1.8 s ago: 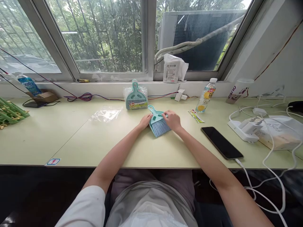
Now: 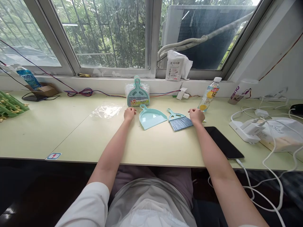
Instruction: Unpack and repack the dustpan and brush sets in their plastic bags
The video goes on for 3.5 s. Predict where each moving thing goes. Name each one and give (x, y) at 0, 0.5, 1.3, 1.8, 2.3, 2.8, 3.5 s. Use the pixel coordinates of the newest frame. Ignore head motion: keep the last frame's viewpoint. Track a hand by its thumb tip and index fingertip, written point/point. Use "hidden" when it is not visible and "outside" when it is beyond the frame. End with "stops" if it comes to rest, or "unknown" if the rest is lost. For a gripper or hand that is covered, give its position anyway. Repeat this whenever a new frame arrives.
teal dustpan: (152, 117) (152, 117) (153, 118) (161, 120) (168, 123) stops
teal hand brush with blue bristles: (178, 120) (178, 120) (177, 120) (178, 118) (168, 121) stops
left hand: (133, 109)/(137, 111) (130, 108)/(134, 109) (144, 114)/(141, 118) (153, 115)/(148, 121) (156, 119)/(158, 113) (154, 118)/(159, 118) (154, 120)/(158, 119)
right hand: (192, 111)/(189, 112) (214, 108)/(211, 107) (172, 115)/(177, 115) (175, 113)/(176, 113) (164, 118)/(165, 118) stops

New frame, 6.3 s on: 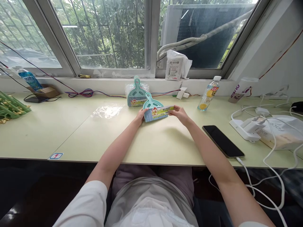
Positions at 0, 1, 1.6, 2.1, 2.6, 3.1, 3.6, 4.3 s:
teal dustpan: hidden (160, 106) (165, 106) (165, 106) (177, 102) (174, 103) (164, 116) (161, 114)
teal hand brush with blue bristles: hidden (159, 105) (164, 106) (164, 106) (176, 101) (173, 103) (163, 115) (160, 114)
colorful paper label: (162, 112) (162, 111) (167, 110) (167, 110) (178, 105) (178, 106) (170, 116) (166, 115)
clear plastic bag: (107, 112) (107, 112) (104, 112) (112, 99) (148, 98) (141, 107) (140, 105) (143, 98)
right hand: (168, 110)/(169, 108) (164, 110)/(164, 109) (167, 110)/(168, 110) (167, 111)/(168, 110) (178, 106)/(180, 105) (178, 107)/(178, 105) (172, 115)/(170, 113) (168, 115)/(166, 113)

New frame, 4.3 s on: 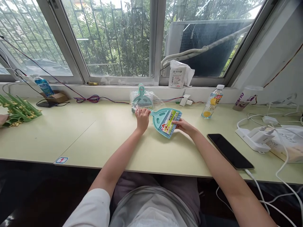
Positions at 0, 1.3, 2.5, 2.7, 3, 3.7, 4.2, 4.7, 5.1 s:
teal dustpan: (165, 121) (167, 110) (166, 107) (166, 107) (168, 107) (166, 107) stops
teal hand brush with blue bristles: (164, 120) (166, 109) stops
colorful paper label: (170, 122) (170, 114) (168, 114) (168, 114) (171, 114) (168, 114) stops
clear plastic bag: (148, 105) (165, 103) (167, 103) (167, 103) (169, 104) (167, 104) (168, 106) (167, 109) (166, 110)
left hand: (149, 113)/(152, 113) (164, 116)/(161, 112) (159, 116)/(157, 108) (158, 115)/(157, 108) (162, 116)/(160, 111) (158, 114)/(156, 111) (161, 114)/(157, 111) (161, 113)/(161, 112) (158, 111)/(163, 111)
right hand: (172, 122)/(169, 119) (170, 115)/(171, 113) (175, 112)/(174, 111) (171, 115)/(172, 113) stops

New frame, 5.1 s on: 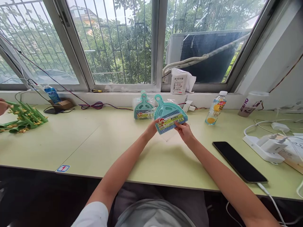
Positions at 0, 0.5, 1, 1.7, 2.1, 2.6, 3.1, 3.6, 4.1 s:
teal dustpan: (169, 115) (170, 114) (162, 118) (166, 121) (168, 121) (174, 118) (172, 118) (169, 118) (168, 119)
teal hand brush with blue bristles: (168, 114) (169, 113) (161, 117) (165, 121) (167, 120) (174, 117) (172, 117) (168, 118) (168, 118)
colorful paper label: (170, 121) (172, 120) (163, 122) (166, 126) (168, 126) (174, 123) (171, 123) (169, 125) (169, 125)
clear plastic bag: (169, 117) (170, 117) (162, 120) (166, 123) (168, 122) (174, 119) (172, 118) (169, 119) (168, 120)
left hand: (161, 118)/(166, 118) (164, 121)/(166, 119) (157, 124)/(158, 121) (161, 127)/(163, 125) (163, 129)/(164, 125) (167, 128)/(167, 125) (161, 123)/(163, 125) (162, 124)/(160, 123) (164, 126)/(160, 121)
right hand: (175, 122)/(176, 119) (175, 122)/(177, 119) (175, 126)/(175, 124) (176, 123)/(175, 124) (176, 124)/(179, 118) (181, 123)/(185, 118) (178, 123)/(180, 120) (176, 123)/(176, 119) (174, 126)/(177, 120)

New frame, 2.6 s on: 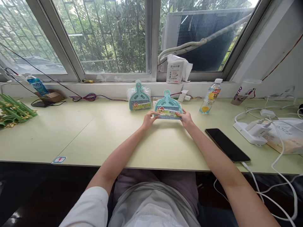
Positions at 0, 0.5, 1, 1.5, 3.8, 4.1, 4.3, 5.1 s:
teal dustpan: (168, 107) (166, 107) (163, 108) (163, 108) (185, 109) stops
teal hand brush with blue bristles: (168, 107) (166, 107) (163, 107) (163, 108) (185, 108) stops
colorful paper label: (168, 113) (165, 113) (163, 115) (163, 115) (183, 112) stops
clear plastic bag: (168, 108) (166, 108) (163, 109) (163, 110) (185, 109) stops
teal dustpan: (140, 99) (140, 99) (140, 99) (140, 99) (140, 99) (137, 100) (137, 103) (160, 115)
teal hand brush with blue bristles: (140, 98) (140, 98) (140, 98) (140, 98) (140, 98) (137, 99) (137, 101) (159, 114)
colorful paper label: (141, 106) (141, 106) (141, 106) (141, 106) (141, 106) (139, 107) (138, 108) (162, 122)
clear plastic bag: (139, 99) (139, 99) (139, 99) (139, 99) (139, 99) (138, 100) (138, 102) (161, 116)
left hand: (161, 117)/(162, 114) (156, 113)/(157, 115) (156, 114)/(155, 113) (159, 116)/(154, 111) (136, 115)/(134, 111) (138, 114)/(138, 112) (140, 115)/(141, 113) (156, 114)/(154, 113)
right hand: (175, 112)/(180, 107) (172, 112)/(175, 110) (171, 113)/(171, 109) (169, 115)/(171, 109) unknown

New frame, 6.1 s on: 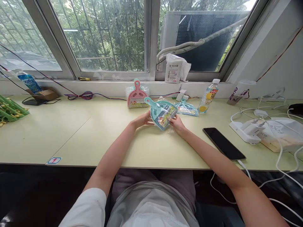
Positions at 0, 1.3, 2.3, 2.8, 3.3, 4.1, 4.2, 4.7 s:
teal dustpan: (162, 113) (167, 112) (154, 112) (157, 114) (160, 114) (144, 111) (146, 115) (147, 120)
teal hand brush with blue bristles: (161, 113) (166, 111) (153, 111) (156, 113) (159, 113) (172, 118) (173, 122) (172, 124)
colorful paper label: (167, 117) (173, 113) (194, 107) (200, 122) stops
clear plastic bag: (161, 113) (114, 103) (110, 114) stops
left hand: (153, 111)/(157, 114) (112, 109)/(108, 106) (142, 110)/(143, 107) (147, 109)/(148, 107) (155, 112)/(155, 107) (133, 107)/(135, 106) (136, 110)/(137, 110) (136, 111)/(137, 115)
right hand: (166, 117)/(170, 115) (173, 114)/(176, 110) (191, 108)/(188, 109) (174, 108)/(172, 111) (160, 109)/(161, 110) (168, 111)/(172, 114) (169, 116)/(173, 118) (167, 119)/(172, 119)

